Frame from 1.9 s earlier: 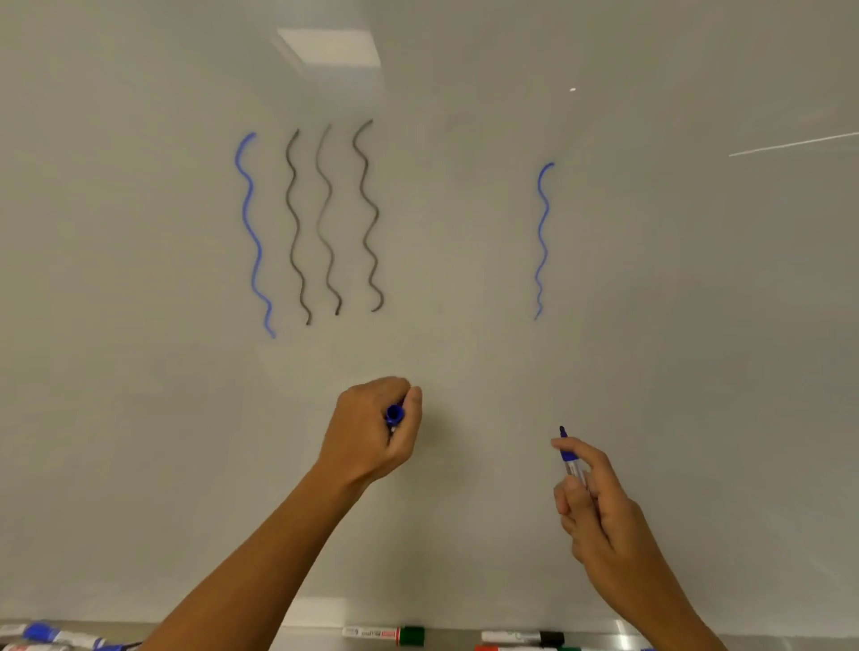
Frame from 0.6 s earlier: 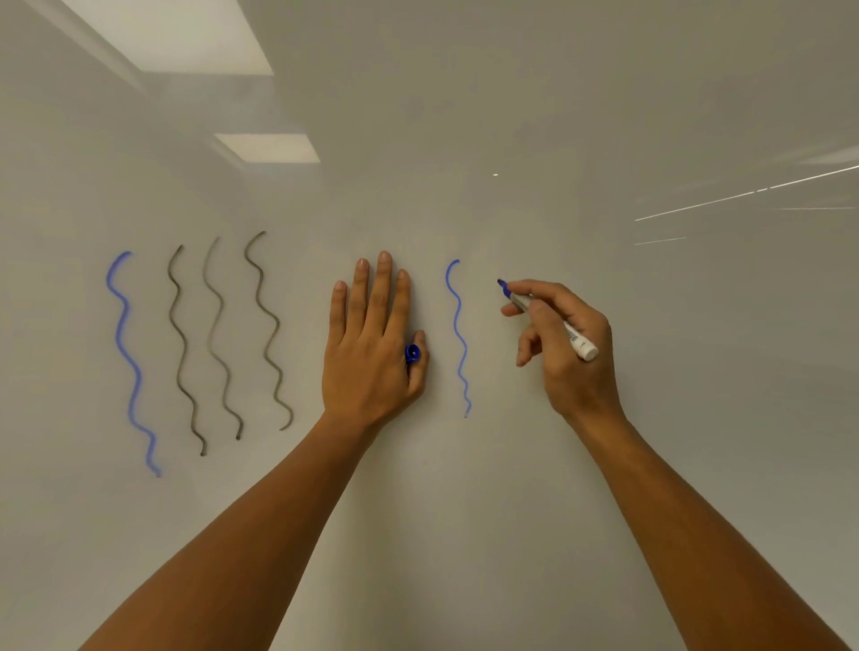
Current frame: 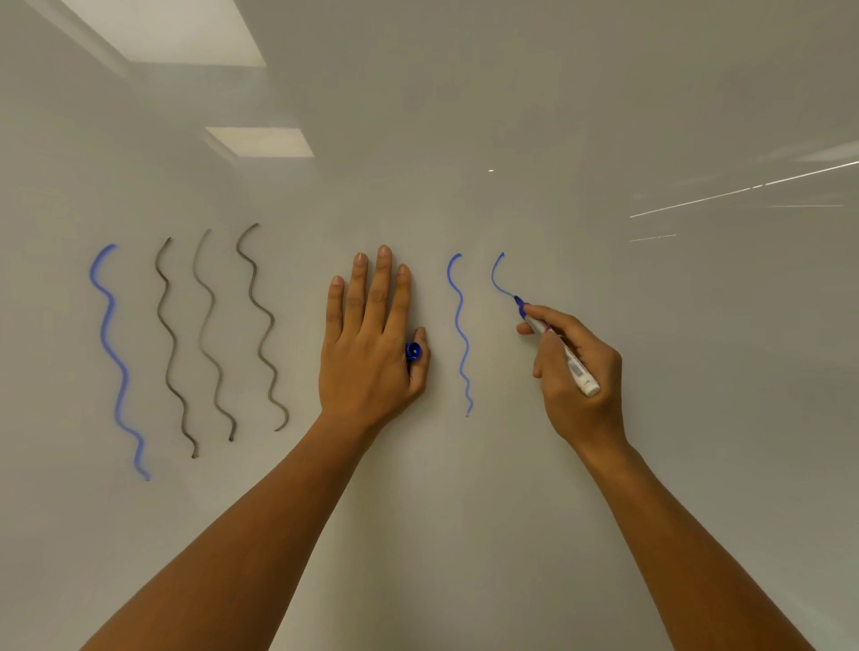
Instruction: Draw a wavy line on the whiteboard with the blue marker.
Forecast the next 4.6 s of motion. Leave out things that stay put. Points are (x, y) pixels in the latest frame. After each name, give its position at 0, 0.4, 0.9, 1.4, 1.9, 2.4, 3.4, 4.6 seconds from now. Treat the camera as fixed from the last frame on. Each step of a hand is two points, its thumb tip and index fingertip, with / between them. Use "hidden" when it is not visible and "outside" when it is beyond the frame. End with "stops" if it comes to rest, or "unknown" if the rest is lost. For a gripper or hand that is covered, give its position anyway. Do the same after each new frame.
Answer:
blue whiteboard marker: (560, 346) (555, 414) (547, 495) (536, 526) (532, 581) outside outside outside
blue marker cap: (413, 352) (413, 351) (412, 352) (411, 385) (405, 517) outside outside outside
left hand: (411, 325)/(392, 265) (412, 326)/(393, 266) (412, 327)/(393, 267) (422, 365)/(404, 304) (418, 508)/(429, 479) outside/(426, 623) outside outside
right hand: (549, 334)/(528, 312) (543, 401)/(524, 377) (533, 475)/(512, 452) (515, 521)/(514, 514) (527, 585)/(504, 581) outside outside outside

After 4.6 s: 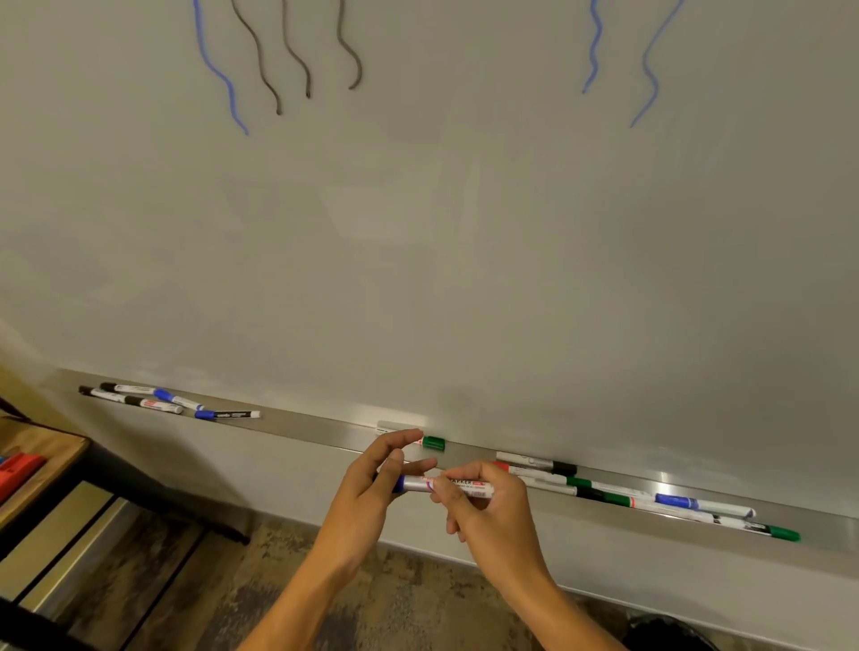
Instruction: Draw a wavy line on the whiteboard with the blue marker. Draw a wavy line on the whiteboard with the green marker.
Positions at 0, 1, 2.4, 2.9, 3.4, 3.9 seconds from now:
blue whiteboard marker: (447, 486) (325, 418) (249, 407) stops
blue marker cap: (400, 483) (286, 416) (227, 405) stops
left hand: (399, 450)/(424, 434) (317, 418)/(334, 410) (274, 431)/(278, 415) (317, 434)/(324, 426) (351, 442)/(362, 425) (398, 438)/(395, 442)
right hand: (435, 480)/(438, 479) (345, 418)/(354, 405) (395, 442)/(399, 429) (393, 460)/(392, 442) (389, 444)/(392, 425) (417, 417)/(409, 412)

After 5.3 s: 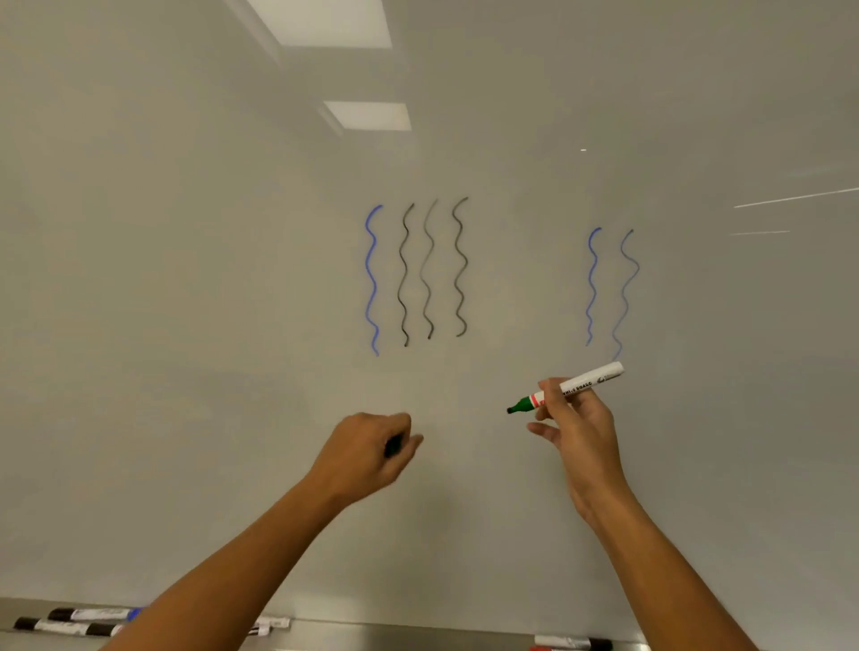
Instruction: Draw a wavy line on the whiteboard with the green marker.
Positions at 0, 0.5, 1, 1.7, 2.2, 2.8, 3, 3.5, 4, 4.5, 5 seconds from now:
green marker with red-banded white barrel: (568, 388) (543, 292) (519, 248) (519, 273) (509, 369) (498, 443) (488, 487) (470, 567) (447, 612) outside outside
dark green marker cap: (393, 444) (310, 279) (323, 283) (327, 284) (327, 287) (320, 345) (316, 390) (358, 547) (421, 632) outside outside
left hand: (414, 428)/(388, 441) (326, 261)/(317, 231) (347, 267)/(320, 220) (341, 265)/(322, 222) (341, 268)/(323, 226) (336, 331)/(324, 292) (334, 383)/(332, 351) (378, 543)/(395, 525) outside/(462, 640) outside outside
right hand: (547, 381)/(535, 383) (516, 279)/(522, 288) (505, 236)/(503, 234) (507, 265)/(508, 256) (504, 360)/(506, 355) (492, 442)/(484, 441) (484, 486)/(473, 483) (470, 568)/(462, 564) (470, 637)/(458, 641) outside outside

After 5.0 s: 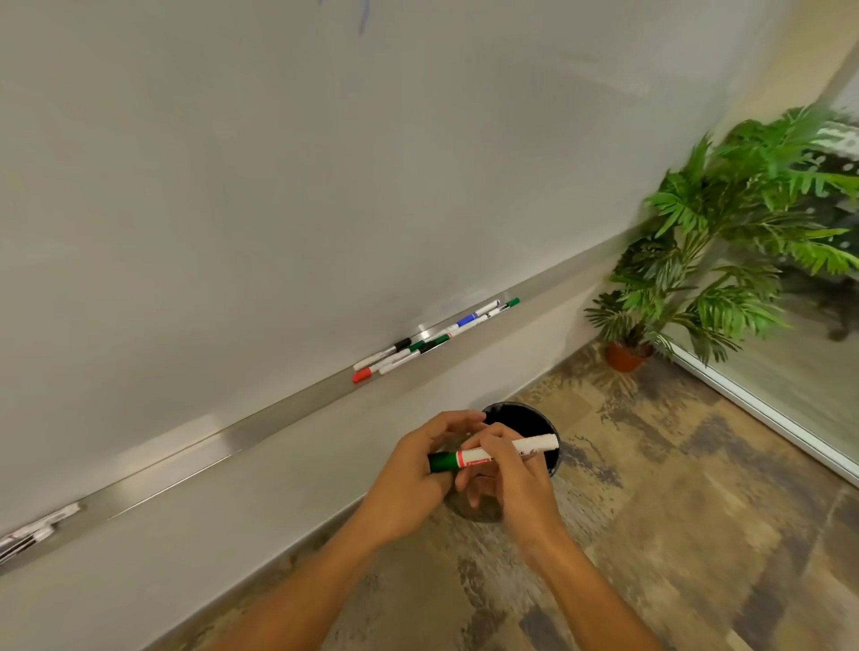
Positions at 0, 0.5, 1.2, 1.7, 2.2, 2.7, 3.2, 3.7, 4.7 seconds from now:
green marker with red-banded white barrel: (494, 452) (591, 446) (548, 373) (530, 380) (551, 380) (563, 399) (534, 417) stops
dark green marker cap: (442, 462) (542, 453) (509, 380) (503, 394) (542, 402) (567, 417) (549, 422) (529, 426) (529, 426)
left hand: (449, 480)/(485, 422) (553, 467)/(592, 417) (522, 384)/(541, 348) (516, 403)/(522, 372) (500, 397)/(501, 392) (495, 401)/(494, 397) (504, 400)/(503, 396) (497, 372)/(495, 369) (476, 343)/(470, 339)
right hand: (479, 437)/(466, 455) (577, 433)/(565, 448) (531, 359)/(524, 376) (521, 354)/(508, 374) (543, 383)/(544, 379) (559, 400)/(565, 401) (566, 403)/(563, 405) (525, 352)/(520, 352) (498, 315)/(495, 310)

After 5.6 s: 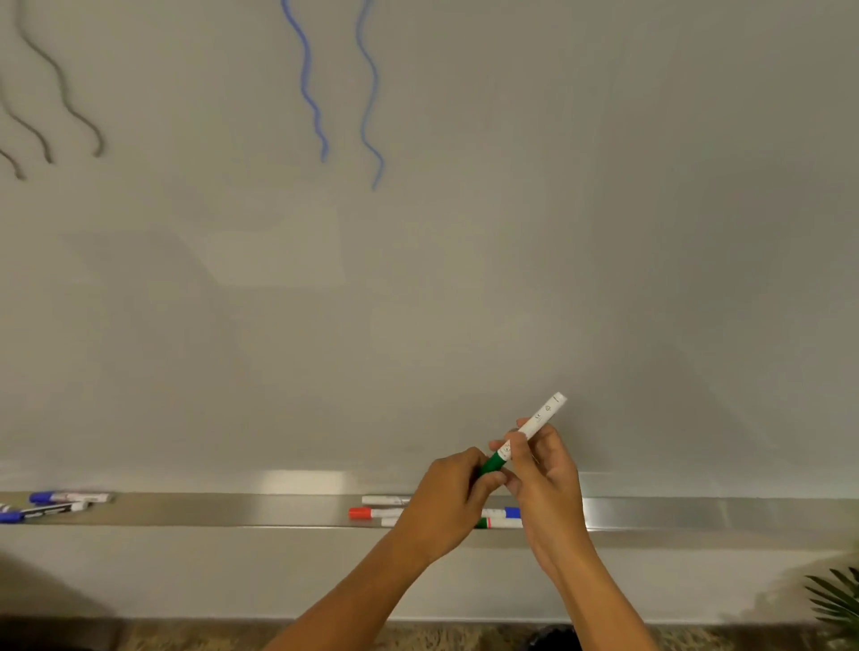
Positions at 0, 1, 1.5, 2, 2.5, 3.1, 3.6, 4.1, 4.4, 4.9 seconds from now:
green marker with white barrel: (525, 432) (473, 370) (543, 285) (545, 250) (527, 119) outside outside (475, 68) (478, 176) (495, 258)
green marker cap: (491, 464) (435, 401) (374, 367) (264, 166) (145, 16) (228, 27) (228, 26) (224, 26) (221, 24) (219, 53)
left hand: (501, 468)/(493, 477) (436, 398)/(437, 419) (378, 365)/(398, 376) (277, 166)/(268, 169) outside outside outside outside outside (225, 15)/outside
right hand: (509, 435)/(504, 421) (449, 372)/(438, 384) (519, 273)/(482, 289) (520, 240)/(486, 265) (485, 126)/(470, 160) outside outside (454, 67)/(461, 28) (457, 172)/(470, 148) (475, 249)/(480, 230)

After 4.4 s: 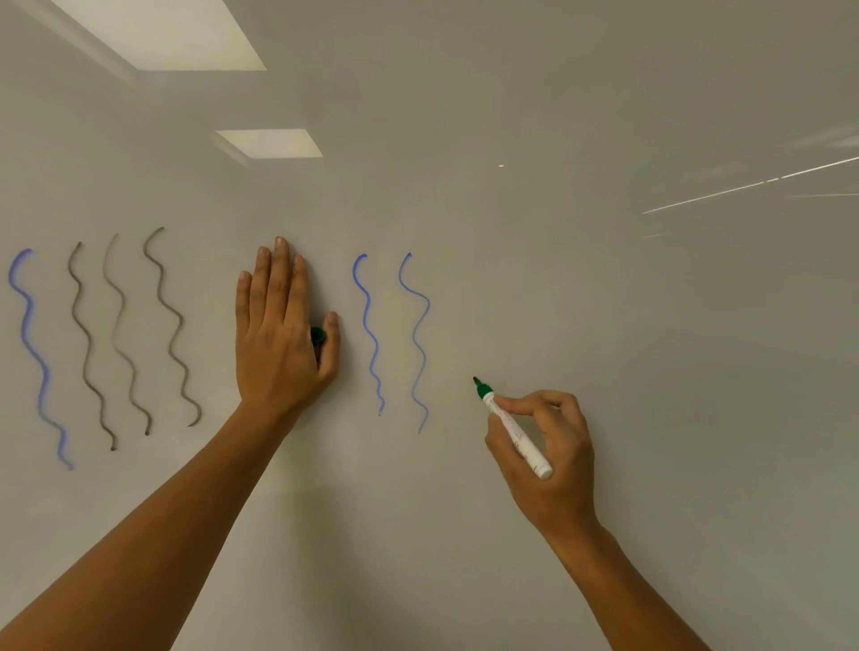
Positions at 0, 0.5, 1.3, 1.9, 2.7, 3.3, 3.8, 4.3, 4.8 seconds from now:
green marker with white barrel: (514, 430) (538, 494) outside outside outside outside outside outside outside
green marker cap: (317, 336) (311, 352) (375, 641) outside outside outside outside outside outside
left hand: (326, 312)/(290, 256) (320, 330)/(297, 276) (405, 623)/(413, 604) outside outside outside outside outside outside
right hand: (495, 425)/(499, 404) (517, 485)/(518, 467) (516, 639)/(498, 647) outside outside outside outside outside outside

